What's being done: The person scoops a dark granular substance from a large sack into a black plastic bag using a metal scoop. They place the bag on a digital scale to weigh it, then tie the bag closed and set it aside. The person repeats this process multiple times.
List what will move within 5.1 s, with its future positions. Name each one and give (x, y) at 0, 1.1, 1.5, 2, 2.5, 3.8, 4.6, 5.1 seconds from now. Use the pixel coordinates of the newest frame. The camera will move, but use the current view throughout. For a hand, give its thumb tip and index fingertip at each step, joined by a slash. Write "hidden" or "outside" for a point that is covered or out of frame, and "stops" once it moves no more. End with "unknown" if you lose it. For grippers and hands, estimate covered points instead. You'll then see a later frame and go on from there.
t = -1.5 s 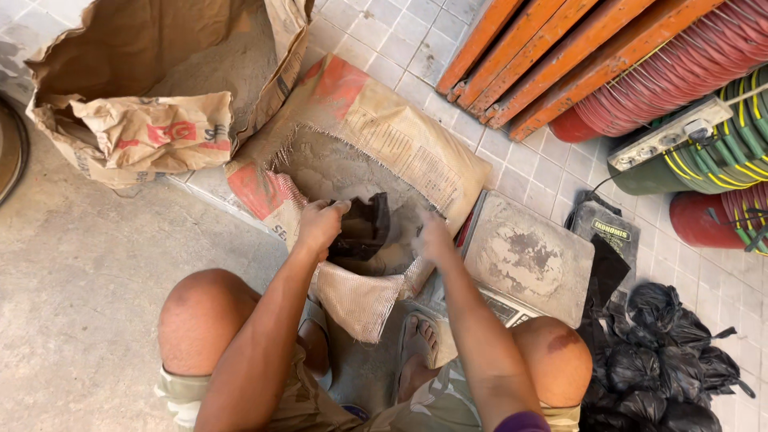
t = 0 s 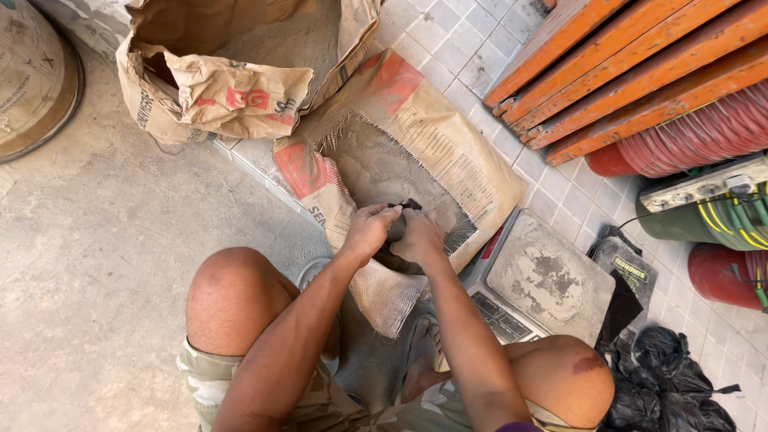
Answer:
gray cylindrical scoop cup: (404, 226) (401, 229) (447, 212) (430, 223) (437, 220) (392, 232) (400, 235) (456, 209)
left hand: (395, 207)/(398, 217) (386, 217)/(382, 214) (388, 213)/(384, 214) (388, 215)/(382, 214) (385, 215)/(379, 214) (383, 220)/(383, 223) stops
right hand: (395, 249)/(402, 224) (406, 246)/(406, 210) (444, 234)/(454, 202) (427, 229)/(437, 221) (409, 226)/(418, 228) (386, 256)/(390, 228) (399, 259)/(405, 225) (439, 225)/(467, 207)

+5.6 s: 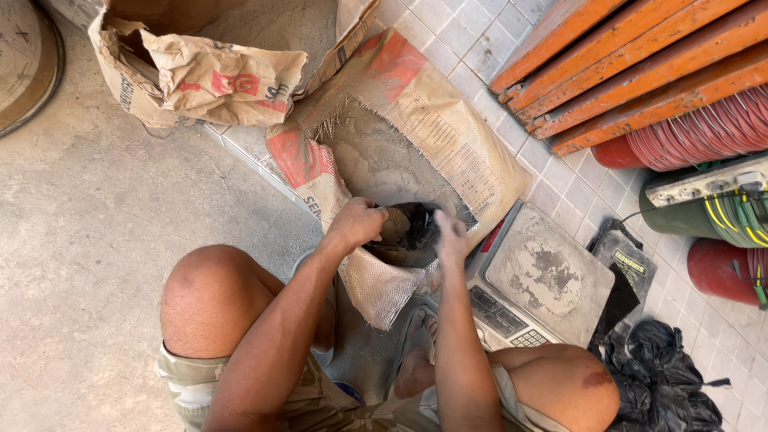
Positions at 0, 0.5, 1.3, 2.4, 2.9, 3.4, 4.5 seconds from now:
black plastic bag: (406, 228) (418, 233) (632, 305) (623, 307) (624, 306) (591, 295) (586, 297)
left hand: (387, 213)/(381, 214) (411, 207)/(409, 199) (660, 275)/(652, 268) (639, 296)/(630, 284) (653, 293)/(643, 274) (653, 292)/(643, 278) (622, 275)/(609, 273)
right hand: (436, 213)/(444, 221) (441, 212)/(438, 217) (669, 305)/(666, 305) (633, 319)/(649, 321) (644, 285)/(651, 287) (593, 277)/(597, 273) (622, 284)/(626, 286)

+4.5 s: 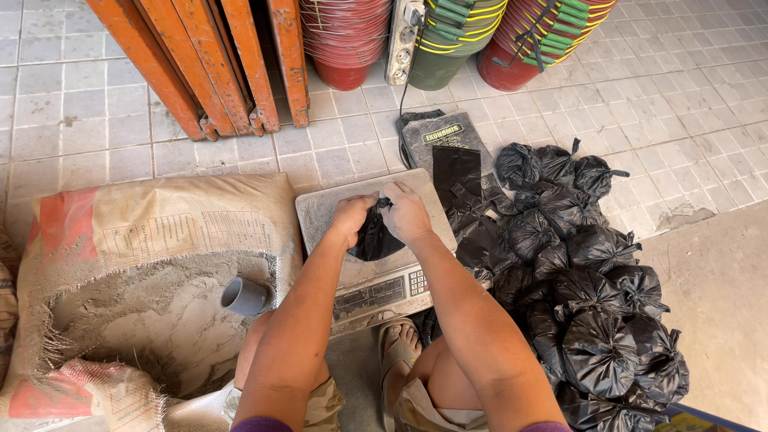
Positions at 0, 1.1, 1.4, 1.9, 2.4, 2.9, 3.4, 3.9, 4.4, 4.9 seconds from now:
black plastic bag: (376, 235) (377, 234) (380, 229) (374, 234) (373, 232) (376, 228) (379, 232) (438, 247) (607, 290) (633, 297)
left hand: (379, 192)/(378, 195) (383, 193)/(385, 191) (382, 213)/(372, 185) (376, 207)/(381, 198) (384, 198)/(383, 197) (360, 186)/(354, 184) (375, 223)/(378, 211) (439, 228)/(446, 223) (636, 301)/(660, 278) (632, 339)/(644, 323)
right hand: (382, 200)/(384, 199) (381, 203)/(376, 194) (388, 193)/(385, 184) (386, 208)/(385, 204) (385, 207)/(386, 208) (397, 234)/(391, 221) (384, 219)/(383, 217) (454, 237)/(453, 236) (645, 288)/(649, 283) (659, 303)/(658, 312)

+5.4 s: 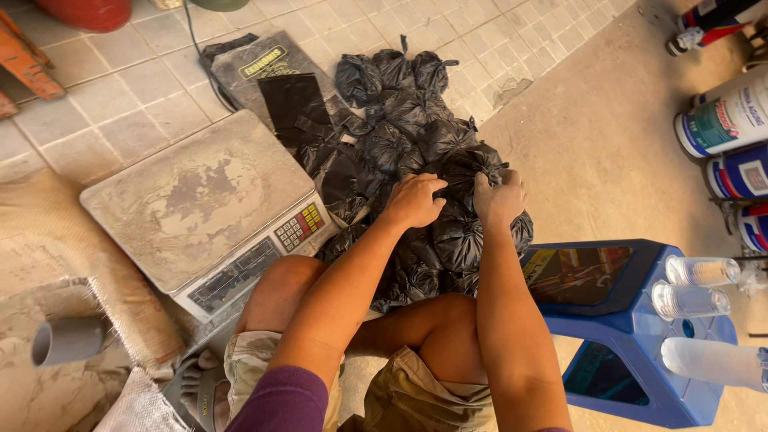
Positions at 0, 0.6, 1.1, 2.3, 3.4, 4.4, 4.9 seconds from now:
black plastic bag: hidden hidden (303, 152) (316, 161) (329, 132) outside outside
left hand: (441, 200)/(444, 183) (253, 188)/(250, 167) (257, 189)/(257, 174) (287, 168)/(288, 154) (292, 165)/(283, 149) outside outside
right hand: (482, 178)/(500, 177) (266, 180)/(268, 164) (292, 168)/(295, 160) (341, 176)/(341, 174) (347, 94)/(336, 91) outside outside

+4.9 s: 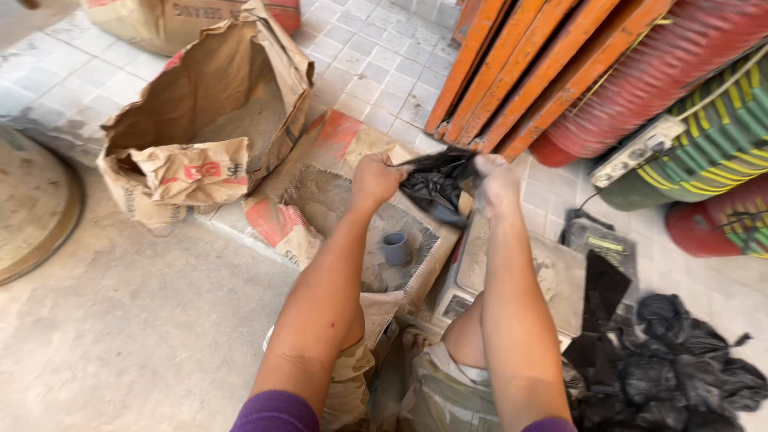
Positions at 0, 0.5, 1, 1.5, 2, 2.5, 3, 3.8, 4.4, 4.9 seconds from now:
black plastic bag: (437, 184) (390, 181) (383, 189) (360, 206) (360, 211) (353, 215) (357, 245) (347, 244) (346, 248) (339, 248)
gray cylindrical scoop cup: (396, 248) (396, 248) (396, 248) (396, 248) (396, 248) (396, 243) (395, 239) (385, 199) (372, 200) (341, 196)
left hand: (407, 170)/(394, 176) (374, 203)/(370, 152) (358, 179)/(372, 170) (342, 202)/(333, 193) (336, 196)/(344, 175) (333, 195)/(336, 174) (337, 235)/(339, 218) (333, 238)/(333, 222) (331, 236)/(324, 233) (323, 235)/(317, 229)
right hand: (477, 158)/(476, 157) (387, 148)/(394, 151) (377, 187)/(367, 186) (374, 229)/(365, 191) (397, 225)/(410, 220) (362, 235)/(374, 242) (403, 220)/(422, 248) (369, 191)/(396, 194) (355, 194)/(381, 195) (330, 195)/(341, 196)

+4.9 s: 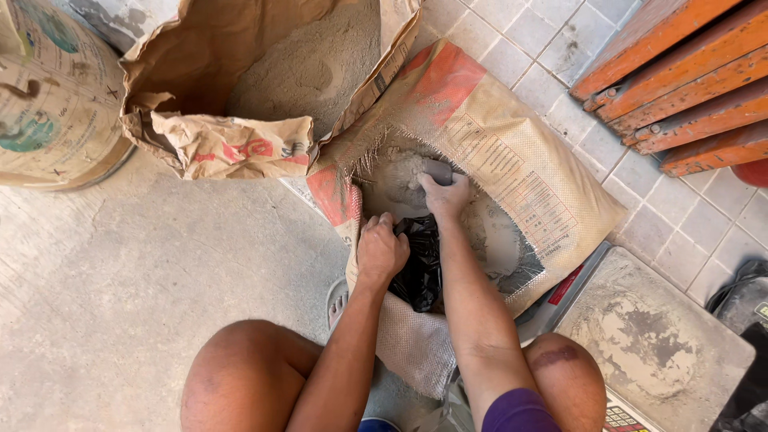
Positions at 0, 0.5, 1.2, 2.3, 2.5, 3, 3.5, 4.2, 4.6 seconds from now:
black plastic bag: (416, 262) (425, 265) (409, 264) (433, 260) (441, 258) (419, 262) (425, 259) (445, 254) (443, 249)
gray cylindrical scoop cup: (434, 174) (429, 214) (413, 288) (452, 261) (466, 241) (386, 201) (360, 180) (439, 257) (452, 275)
left hand: (401, 237)/(394, 226) (397, 239)/(410, 230) (390, 259)/(407, 225) (425, 264)/(415, 236) (414, 265)/(411, 261) (407, 266)/(407, 277) (402, 266)/(403, 268) (421, 238)/(421, 237) (424, 244)/(428, 234)
right hand: (421, 176)/(434, 178) (449, 200)/(454, 200) (408, 269)/(433, 253) (453, 251)/(494, 233) (464, 217)/(498, 217) (390, 194)/(427, 196) (371, 164)/(388, 172) (470, 234)/(468, 224) (437, 256)/(472, 240)

